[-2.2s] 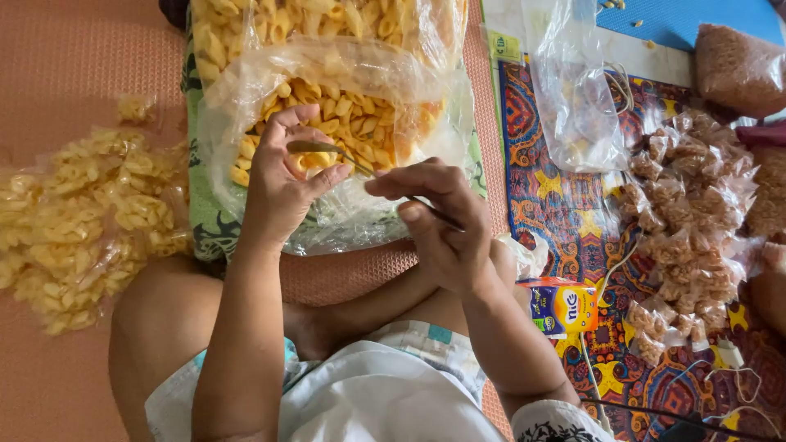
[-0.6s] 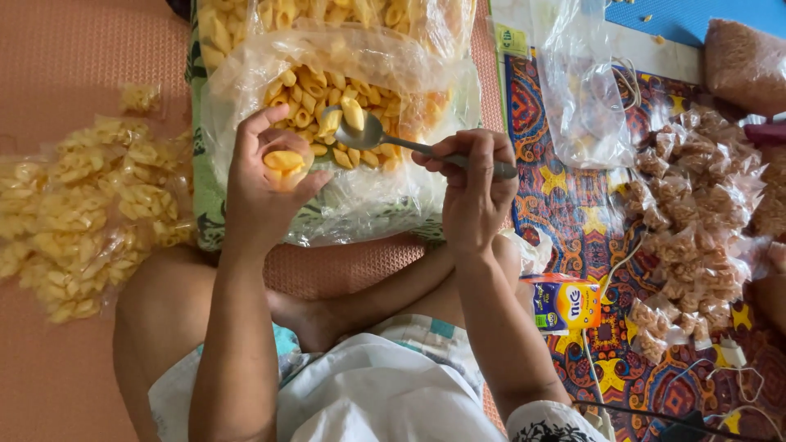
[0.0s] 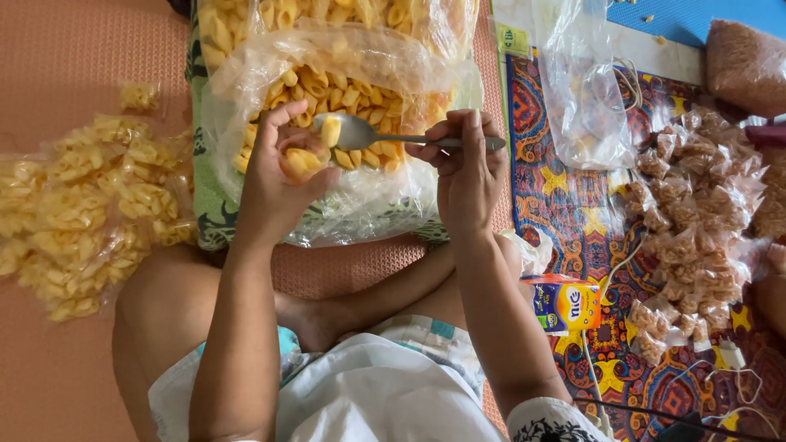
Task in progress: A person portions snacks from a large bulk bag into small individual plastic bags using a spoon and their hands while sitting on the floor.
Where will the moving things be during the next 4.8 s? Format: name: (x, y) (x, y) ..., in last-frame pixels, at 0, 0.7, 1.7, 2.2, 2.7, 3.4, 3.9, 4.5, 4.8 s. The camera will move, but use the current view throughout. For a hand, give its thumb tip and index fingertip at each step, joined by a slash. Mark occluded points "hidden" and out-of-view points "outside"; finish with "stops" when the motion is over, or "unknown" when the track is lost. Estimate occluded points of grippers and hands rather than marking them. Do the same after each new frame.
metal spoon: (408, 139) (405, 183) (390, 207) (378, 203) (386, 201) (412, 210) (425, 214) (435, 209) (440, 205)
small clear zip bag: (302, 165) (343, 183) (345, 169) (339, 165) (346, 166) (360, 169) (360, 181) (366, 187) (367, 186)
left hand: (342, 173)/(304, 108) (370, 206)/(370, 100) (343, 158)/(338, 150) (339, 143)/(336, 146) (346, 146)/(337, 150) (381, 184)/(362, 154) (386, 214)/(363, 161) (381, 201)/(372, 159) (380, 194)/(371, 157)
right hand: (480, 121)/(455, 119) (388, 185)/(368, 141) (358, 161)/(363, 163) (347, 147)/(350, 151) (355, 142)/(360, 152) (395, 151)/(389, 164) (374, 189)/(379, 172) (388, 179)/(386, 163) (392, 171)/(390, 155)

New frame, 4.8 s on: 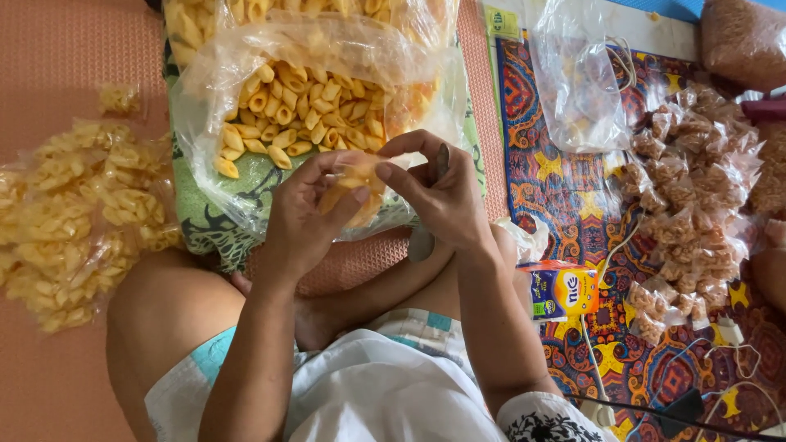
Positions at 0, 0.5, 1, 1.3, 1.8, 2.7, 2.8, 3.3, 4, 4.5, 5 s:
metal spoon: (432, 204) (433, 208) (427, 206) (393, 214) (387, 213) (385, 210) (388, 207) (411, 208) (410, 225) (426, 257) (515, 216)
small clear zip bag: (356, 187) (358, 191) (349, 177) (339, 172) (332, 169) (339, 180) (340, 182) (345, 181) (354, 232) (362, 263) (77, 190)
left hand: (370, 194)/(359, 155) (353, 180)/(355, 169) (373, 196)/(358, 159) (366, 194)/(343, 157) (334, 167)/(333, 139) (333, 138)/(340, 137) (338, 145)/(334, 144) (337, 166)/(337, 164) (364, 223)/(355, 225) (350, 277)/(328, 273) (38, 226)/(40, 222)
right hand: (382, 170)/(380, 153) (384, 176)/(383, 165) (382, 171)/(383, 164) (359, 176)/(363, 172) (347, 168)/(354, 165) (359, 148)/(356, 155) (360, 150)/(357, 155) (374, 165)/(373, 163) (372, 225)/(370, 226) (385, 260)/(384, 256) (484, 168)/(482, 159)

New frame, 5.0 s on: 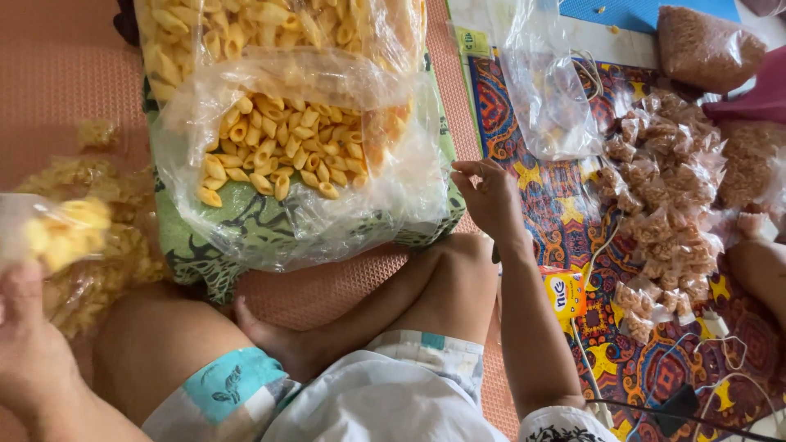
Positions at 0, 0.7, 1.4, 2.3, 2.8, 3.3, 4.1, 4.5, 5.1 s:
metal spoon: (491, 221) hidden hidden hidden (501, 195) (522, 190) (505, 172) (455, 202) (356, 265)
small clear zip bag with red seal: hidden hidden hidden hidden (451, 142) (464, 166) (380, 184) (310, 179) (278, 218)
empty small clear zip bag: hidden hidden hidden hidden (451, 142) (464, 166) (462, 115) (405, 178) hidden
pile of small bags of yellow snacks: (81, 246) (47, 251) (17, 247) outside outside stops
left hand: (21, 271)/(23, 267) (184, 258)/(167, 203) (113, 238)/(120, 205) (106, 283)/(110, 276) (113, 297)/(144, 310) (419, 243)/(392, 141) (389, 204)/(376, 188) (307, 195)/(297, 204) (288, 220)/(267, 232)
right hand: (457, 178)/(454, 169) (437, 178)/(437, 178) (446, 180)/(445, 180) (436, 177)/(436, 173) (491, 145)/(490, 147) (481, 140)/(482, 139) (512, 105)/(508, 109) (419, 178)/(418, 166) (334, 237)/(316, 230)

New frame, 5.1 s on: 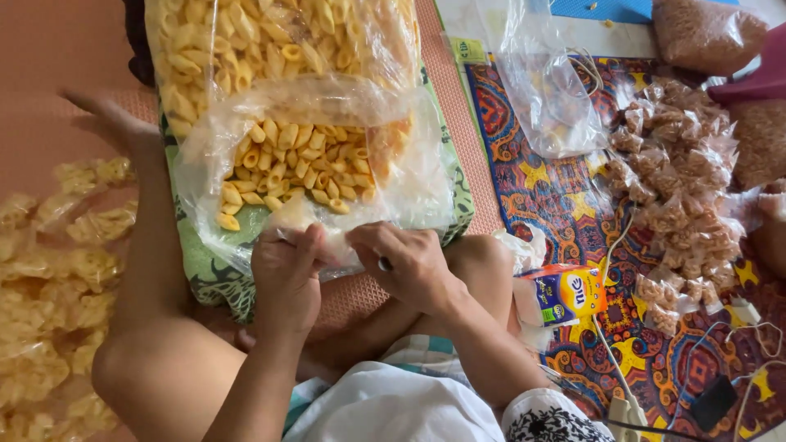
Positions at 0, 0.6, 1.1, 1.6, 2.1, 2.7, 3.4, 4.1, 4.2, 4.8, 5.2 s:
metal spoon: (386, 265) (387, 279) (383, 284) (369, 334) (401, 252) (336, 219) (396, 191) (413, 210) (400, 221) (391, 215) (413, 204)
small clear zip bag with red seal: (309, 228) (297, 229) (294, 265) (311, 321) (307, 312) (231, 287) (280, 233) (261, 232) (257, 234) (268, 235) (289, 221)
left hand: (319, 230)/(300, 243) (305, 237)/(284, 211) (308, 295)/(267, 256) (345, 347)/(319, 254) (343, 343)/(328, 286) (276, 288)/(234, 248) (321, 241)/(281, 199) (301, 234)/(258, 202) (301, 236)/(250, 199) (302, 225)/(267, 202) (314, 227)/(287, 190)
right hand: (362, 241)/(347, 236) (348, 262)/(337, 251) (357, 298)/(353, 293) (360, 340)/(340, 332) (424, 260)/(397, 244) (364, 205)/(354, 220) (479, 162)/(450, 172) (466, 176)/(444, 196) (448, 187)/(430, 206) (448, 196)/(423, 210) (492, 178)/(458, 191)

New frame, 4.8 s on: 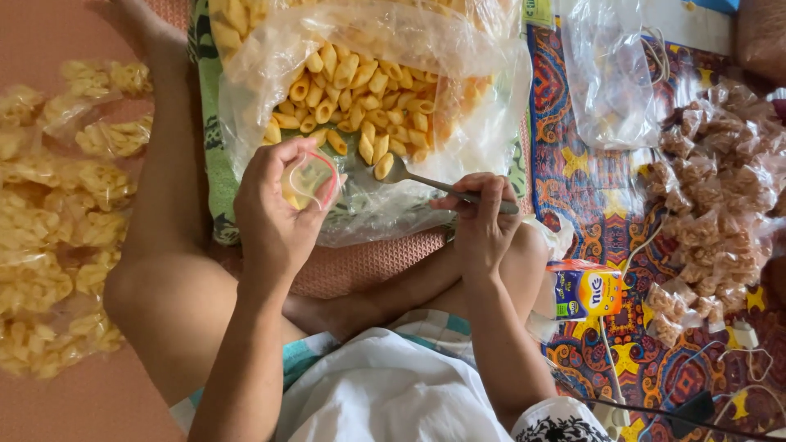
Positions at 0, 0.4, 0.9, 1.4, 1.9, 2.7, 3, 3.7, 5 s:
metal spoon: (436, 185) (477, 182) (433, 161) (424, 185) (397, 180) (441, 190) (412, 234) (393, 179) (475, 197)
small clear zip bag with red seal: (309, 180) (331, 169) (342, 166) (314, 187) (248, 216) (298, 210) (313, 207) (254, 231) (362, 174)
left hand: (348, 177)/(316, 143) (355, 181)/(337, 133) (364, 186)/(345, 132) (352, 196)/(329, 151) (304, 232)/(246, 166) (343, 210)/(300, 174) (351, 213)/(314, 172) (310, 231)/(265, 197) (387, 191)/(371, 142)
right hand: (505, 179)/(473, 188) (581, 173)/(532, 178) (437, 115)/(439, 136) (445, 176)/(435, 182) (421, 193)/(409, 195) (538, 183)/(492, 187) (455, 271)/(426, 245) (433, 186)/(406, 189) (528, 206)/(493, 209)

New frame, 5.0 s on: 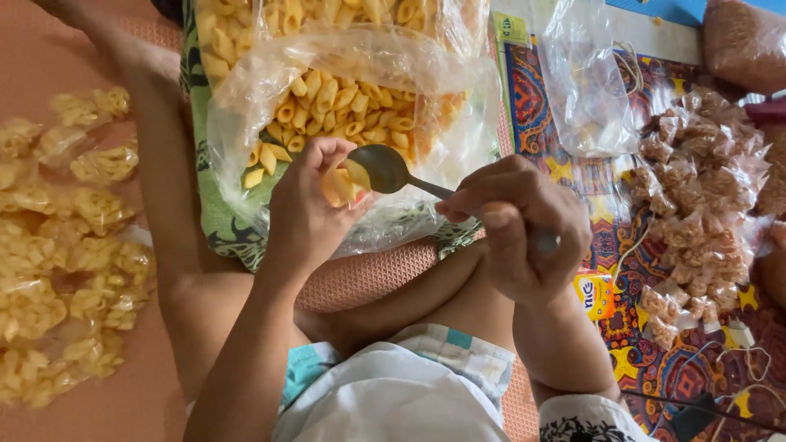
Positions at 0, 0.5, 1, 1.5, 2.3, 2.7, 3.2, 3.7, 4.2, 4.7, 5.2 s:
metal spoon: (442, 194) (414, 201) (391, 177) (462, 173) (423, 187) (434, 181) (387, 167) (411, 161) (497, 178) (435, 212) (456, 223)
small clear zip bag with red seal: (344, 184) (270, 188) (269, 194) (311, 182) (330, 179) (338, 182) (334, 191) (333, 187) (339, 196) (361, 228) (381, 232)
left hand: (369, 199)/(349, 153) (317, 194)/(279, 159) (312, 202)/(278, 169) (350, 193)/(319, 149) (360, 196)/(355, 145) (365, 210)/(362, 140) (347, 200)/(335, 158) (346, 195)/(335, 156) (342, 193)/(341, 169) (373, 217)/(365, 194) (365, 225)/(362, 215)
right hand: (490, 198)/(461, 204) (473, 181)/(451, 192) (446, 169)/(420, 173) (559, 159)/(515, 171) (440, 231)/(439, 200) (459, 209)/(468, 167) (405, 180)/(401, 144) (424, 167)/(431, 136) (557, 170)/(531, 137) (394, 211)/(393, 206) (403, 228)/(402, 218)

